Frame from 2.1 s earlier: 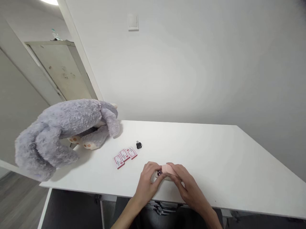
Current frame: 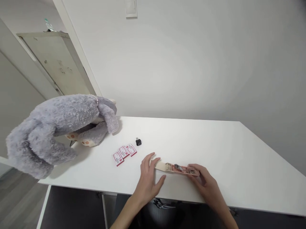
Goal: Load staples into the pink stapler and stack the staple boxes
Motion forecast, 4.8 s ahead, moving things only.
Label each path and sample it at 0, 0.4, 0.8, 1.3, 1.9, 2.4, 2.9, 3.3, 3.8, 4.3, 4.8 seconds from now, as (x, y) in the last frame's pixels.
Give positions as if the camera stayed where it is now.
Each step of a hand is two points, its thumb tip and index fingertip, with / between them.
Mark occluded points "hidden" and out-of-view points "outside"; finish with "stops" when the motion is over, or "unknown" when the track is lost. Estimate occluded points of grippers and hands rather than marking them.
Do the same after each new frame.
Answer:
red and white staple box: (118, 158) (118, 158) (118, 158) (118, 158) (119, 158) (111, 160) (140, 174) (151, 175) (146, 171) stops
red and white staple box: (131, 149) (131, 149) (133, 153) (128, 158) (132, 151) stops
left hand: (163, 175)/(161, 160) (135, 155)/(131, 144) (135, 157)/(130, 146) (125, 161)/(125, 156) (130, 157)/(121, 143) (116, 160)/(106, 152) (145, 178)/(134, 162) (153, 183)/(146, 164) (144, 171)/(139, 166) (142, 170)/(141, 166) (143, 171)/(143, 171)
right hand: (190, 173)/(190, 167) (190, 173)/(189, 166) (191, 172)/(191, 164) (192, 171)/(192, 164) (192, 171)/(192, 166) (192, 171)/(192, 165) (177, 181)/(174, 177) (156, 173)/(151, 170) (158, 173)/(154, 169) (158, 175)/(154, 170) (154, 180)/(152, 172)

